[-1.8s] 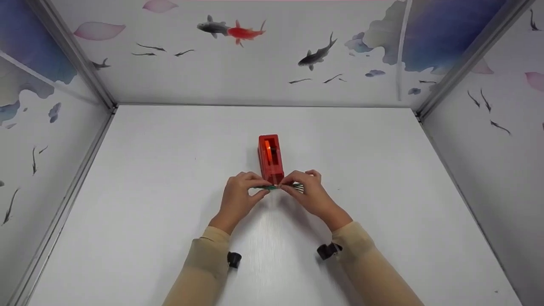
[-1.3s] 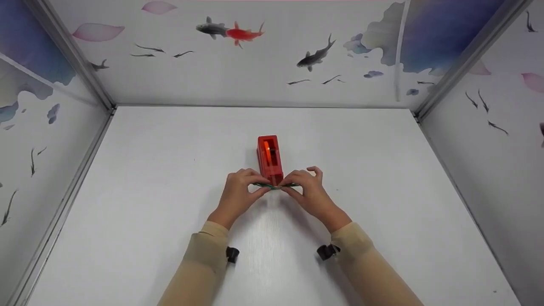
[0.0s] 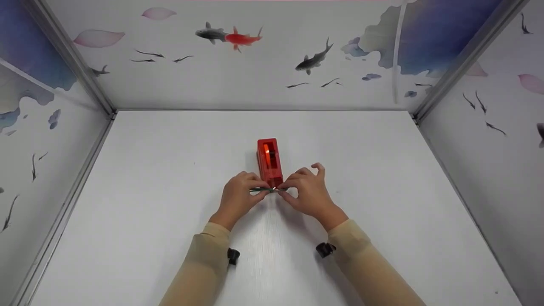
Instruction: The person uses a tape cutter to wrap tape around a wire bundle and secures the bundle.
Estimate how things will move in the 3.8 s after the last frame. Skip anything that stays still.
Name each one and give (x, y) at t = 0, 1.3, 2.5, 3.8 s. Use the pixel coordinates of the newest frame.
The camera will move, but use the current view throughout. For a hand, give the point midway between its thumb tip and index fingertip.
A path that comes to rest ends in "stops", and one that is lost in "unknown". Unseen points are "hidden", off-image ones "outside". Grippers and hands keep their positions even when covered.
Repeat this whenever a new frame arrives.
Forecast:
left hand: (273, 190) (272, 188) (276, 175) (277, 177)

